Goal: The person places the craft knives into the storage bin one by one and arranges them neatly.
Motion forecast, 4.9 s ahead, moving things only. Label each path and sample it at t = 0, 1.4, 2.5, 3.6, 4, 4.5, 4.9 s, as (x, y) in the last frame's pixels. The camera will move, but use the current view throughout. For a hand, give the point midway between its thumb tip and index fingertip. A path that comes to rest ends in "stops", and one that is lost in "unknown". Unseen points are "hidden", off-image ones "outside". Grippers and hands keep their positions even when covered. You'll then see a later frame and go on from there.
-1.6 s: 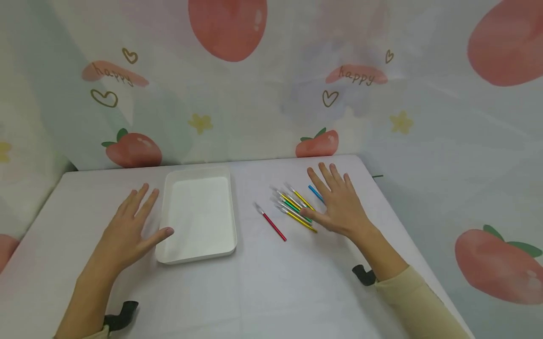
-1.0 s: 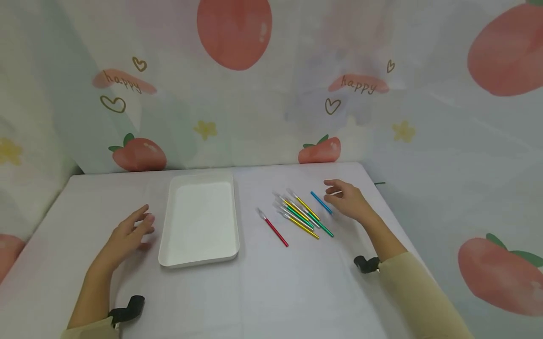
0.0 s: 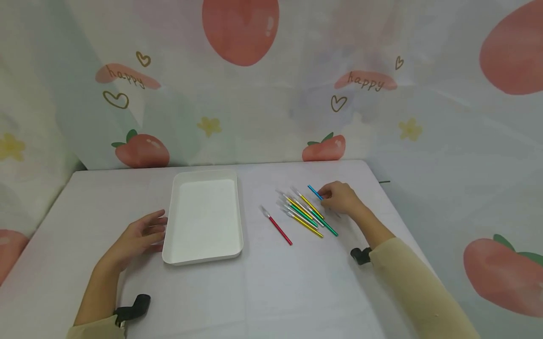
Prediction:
blue craft knife: (316, 193) (266, 181) (221, 203) (183, 221) (173, 229) stops
right hand: (329, 198) (283, 184) (227, 201) (193, 220) (184, 225) (198, 217) (236, 202)

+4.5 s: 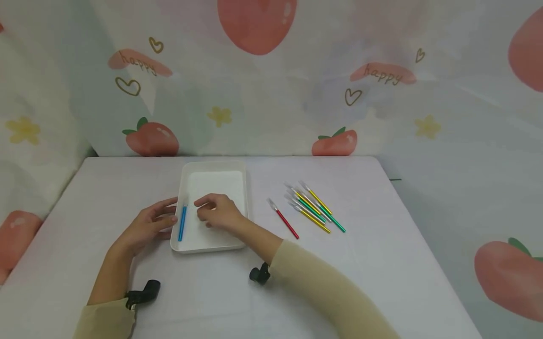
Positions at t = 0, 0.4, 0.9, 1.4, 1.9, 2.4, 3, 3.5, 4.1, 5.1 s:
red craft knife: (283, 219) (283, 219) (283, 219) (283, 219) (283, 219) (283, 220) (269, 214) (254, 211) (237, 206) (211, 213)
right hand: (207, 209) (246, 195) (277, 191) (287, 200) (286, 210) (286, 210) (272, 203) (258, 199) (241, 197) (217, 203)

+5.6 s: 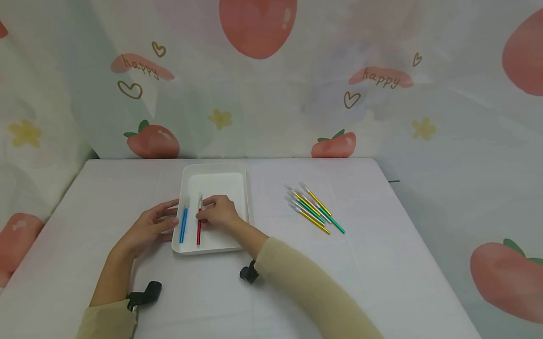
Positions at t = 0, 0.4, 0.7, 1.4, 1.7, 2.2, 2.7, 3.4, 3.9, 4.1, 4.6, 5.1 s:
red craft knife: (199, 220) (190, 225) stops
right hand: (210, 209) (205, 210) (205, 209) (250, 188) (269, 182) (296, 179) (315, 179) (332, 183) (326, 193) (324, 193) (323, 195) (326, 191)

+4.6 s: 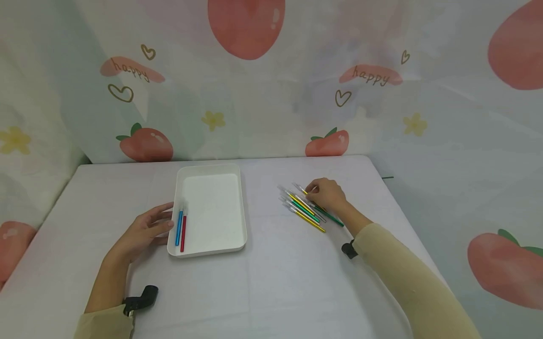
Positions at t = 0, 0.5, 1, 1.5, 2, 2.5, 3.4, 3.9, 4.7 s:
gold craft knife: (311, 198) (315, 193) (311, 190) (296, 190) (279, 191) (264, 193) (234, 199) (220, 207) (204, 218)
right hand: (317, 194) (320, 189) (313, 181) (299, 181) (283, 183) (268, 186) (241, 195) (226, 201) (210, 212)

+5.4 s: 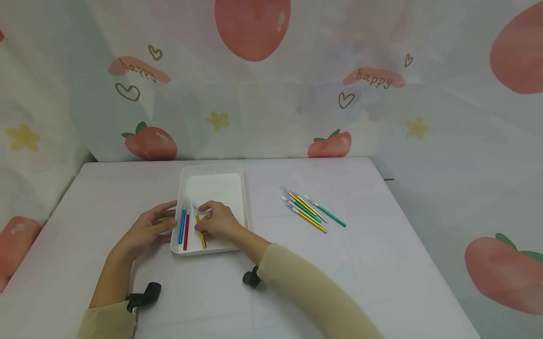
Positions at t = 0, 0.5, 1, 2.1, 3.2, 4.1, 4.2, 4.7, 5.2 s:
right hand: (208, 218) (203, 220) (203, 220) (248, 196) (321, 183) (332, 201) (332, 202) (330, 206) (330, 207)

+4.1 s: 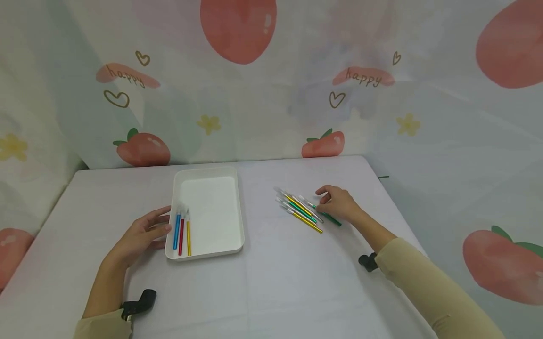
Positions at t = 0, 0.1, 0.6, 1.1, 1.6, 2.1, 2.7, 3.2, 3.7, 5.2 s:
green craft knife: (322, 212) (322, 212) (322, 212) (322, 211) (323, 211) (313, 206) (294, 201) (278, 203) (258, 204) (201, 220)
right hand: (326, 201) (326, 202) (325, 206) (325, 207) (325, 204) (316, 198) (299, 195) (281, 195) (264, 195) (210, 212)

